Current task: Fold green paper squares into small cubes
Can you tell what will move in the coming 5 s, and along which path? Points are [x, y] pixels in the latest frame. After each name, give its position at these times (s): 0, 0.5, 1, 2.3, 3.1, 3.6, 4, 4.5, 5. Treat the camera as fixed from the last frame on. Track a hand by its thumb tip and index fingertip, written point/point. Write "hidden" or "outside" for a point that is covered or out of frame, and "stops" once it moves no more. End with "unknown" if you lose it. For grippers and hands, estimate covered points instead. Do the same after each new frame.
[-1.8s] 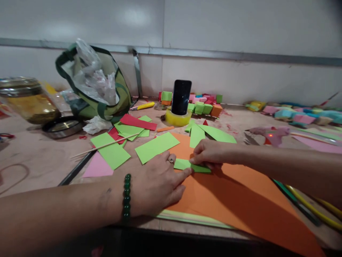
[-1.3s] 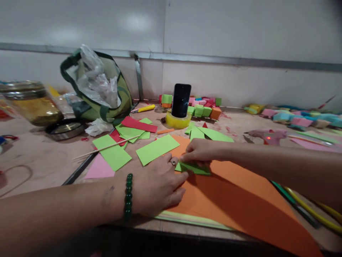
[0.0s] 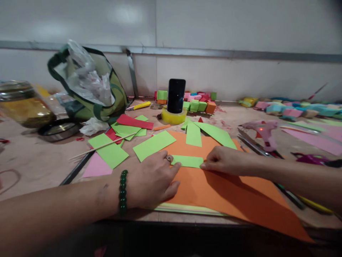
creased green origami paper: [188, 161] [187, 162] [185, 157] [185, 161] [185, 161] [186, 166] [188, 171] [192, 170] [189, 166]
left hand: [179, 183]/[174, 173] [177, 163]/[175, 163] [175, 155]/[179, 148] [172, 170]/[177, 173] [171, 167]/[183, 164] [177, 168]/[177, 176] [184, 178]/[182, 182] [176, 173]/[182, 178] [175, 171]/[180, 173]
right hand: [201, 167]/[221, 168] [193, 163]/[193, 158] [197, 154]/[192, 156] [208, 164]/[198, 170] [190, 165]/[184, 161] [203, 170]/[181, 164] [196, 175]/[180, 170] [210, 165]/[202, 171] [205, 180]/[198, 176]

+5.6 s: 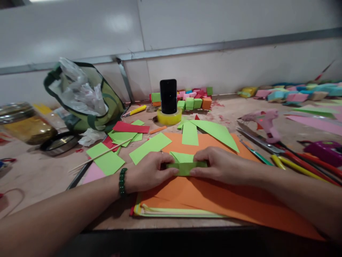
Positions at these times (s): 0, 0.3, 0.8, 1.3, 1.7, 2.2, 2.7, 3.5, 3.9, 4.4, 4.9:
creased green origami paper: [186, 165] [187, 167] [191, 167] [192, 169] [181, 163] [184, 163] [184, 159] [186, 160] [181, 172] [172, 124] [170, 125]
left hand: [177, 170]/[172, 173] [175, 167]/[177, 159] [165, 180]/[177, 183] [181, 175]/[184, 162] [164, 157]/[172, 164] [173, 174]/[184, 157] [177, 169]/[182, 165] [168, 165]/[171, 165] [175, 160]/[173, 154] [171, 127]/[168, 122] unknown
right hand: [191, 171]/[203, 175] [197, 173]/[205, 172] [211, 180]/[217, 166] [194, 167]/[191, 157] [203, 173]/[181, 142] [198, 165]/[197, 170] [192, 167]/[182, 169] [202, 168]/[203, 157] [199, 167]/[199, 163] [179, 114]/[180, 104] [173, 129]/[179, 119]

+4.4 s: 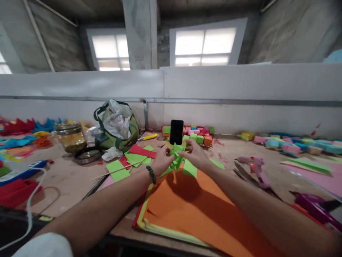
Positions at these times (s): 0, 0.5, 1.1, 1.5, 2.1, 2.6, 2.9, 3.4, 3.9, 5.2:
creased green origami paper: [176, 155] [174, 155] [176, 153] [182, 164] [179, 164] [178, 167] [179, 157] [176, 155] [175, 169] [177, 175]
right hand: [182, 148]/[184, 140] [177, 159]/[181, 152] [191, 150]/[191, 153] [183, 158]/[182, 150] [182, 165]/[177, 155] [186, 169]/[177, 159] [186, 162]/[180, 154] [177, 160]/[178, 158] [181, 161]/[180, 158] [182, 169]/[177, 164]

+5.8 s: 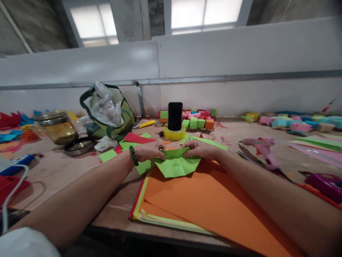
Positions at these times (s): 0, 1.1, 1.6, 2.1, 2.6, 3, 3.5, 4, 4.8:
creased green origami paper: [177, 162] [172, 167] [173, 173] [176, 169] [175, 164] [176, 164] [178, 165] [180, 156] [177, 143]
left hand: [166, 160]/[166, 155] [170, 159]/[169, 155] [172, 164]/[168, 158] [174, 162]/[171, 157] [172, 157]/[171, 154] [173, 156]/[170, 156] [173, 157]/[172, 158] [174, 154]/[175, 153] [174, 146]/[168, 144]
right hand: [184, 157]/[176, 152] [187, 159]/[183, 158] [185, 160]/[177, 160] [183, 156]/[173, 143] [176, 154]/[173, 140] [179, 153]/[173, 139] [177, 147]/[175, 134] [179, 148]/[177, 137] [183, 145]/[181, 143]

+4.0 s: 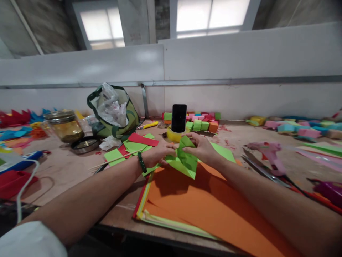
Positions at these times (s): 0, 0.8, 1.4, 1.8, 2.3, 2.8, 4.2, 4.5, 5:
creased green origami paper: [184, 158] [181, 145] [184, 160] [178, 149] [177, 153] [182, 154] [184, 160] [179, 152] [180, 161]
left hand: [177, 156]/[179, 155] [178, 148]/[173, 146] [176, 152]/[178, 149] [173, 145]/[173, 142] [174, 149]/[175, 145] [175, 152]/[175, 150] [174, 156]/[175, 153] [171, 151]/[172, 149] [173, 154]/[174, 152]
right hand: [183, 150]/[181, 139] [187, 147]/[186, 146] [183, 146]/[184, 143] [182, 147]/[184, 144] [181, 147]/[183, 143] [183, 145]/[181, 142] [181, 146]/[181, 147] [183, 142]/[183, 142] [178, 150]/[176, 149]

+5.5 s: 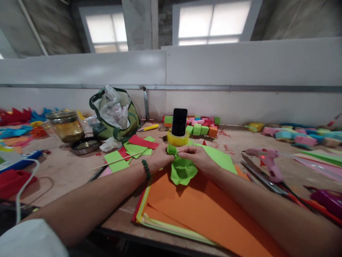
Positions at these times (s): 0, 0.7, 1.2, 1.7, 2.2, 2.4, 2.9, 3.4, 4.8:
creased green origami paper: [182, 166] [180, 165] [177, 165] [175, 164] [178, 168] [179, 170] [180, 169] [181, 169] [178, 167]
left hand: [173, 160]/[173, 158] [174, 160]/[177, 157] [176, 154]/[176, 154] [179, 152]/[179, 151] [182, 157]/[179, 158] [181, 161]/[178, 163] [176, 162]/[176, 161] [177, 160]/[178, 165] [182, 141]/[192, 150]
right hand: [179, 154]/[178, 153] [183, 157]/[184, 157] [185, 152]/[181, 152] [182, 153]/[180, 150] [181, 153]/[181, 152] [178, 157]/[180, 156] [181, 159]/[184, 160] [183, 156]/[180, 157] [182, 157]/[180, 155]

